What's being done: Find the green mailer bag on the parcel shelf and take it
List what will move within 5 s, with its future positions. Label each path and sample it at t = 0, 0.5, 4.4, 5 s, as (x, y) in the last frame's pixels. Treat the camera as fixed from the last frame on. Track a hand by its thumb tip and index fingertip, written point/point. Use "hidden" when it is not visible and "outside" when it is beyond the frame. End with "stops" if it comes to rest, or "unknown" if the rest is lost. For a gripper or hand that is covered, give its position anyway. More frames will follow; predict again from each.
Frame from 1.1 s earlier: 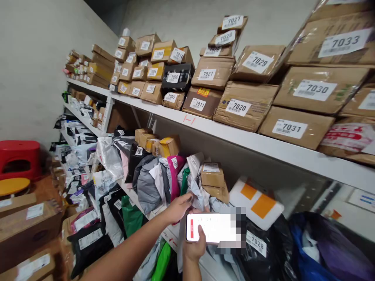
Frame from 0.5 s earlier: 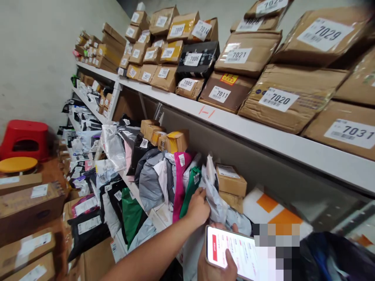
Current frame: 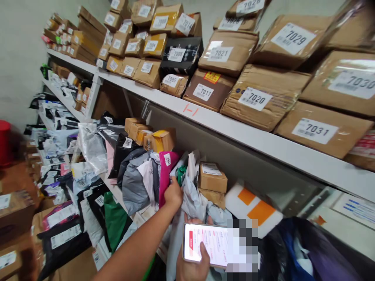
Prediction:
green mailer bag: (180, 176) (166, 204) hidden hidden
smartphone: (216, 247) (207, 238) hidden hidden
left hand: (180, 186)/(176, 180) (159, 203)/(157, 213) unknown
right hand: (204, 240)/(211, 221) (200, 233)/(202, 215) unknown

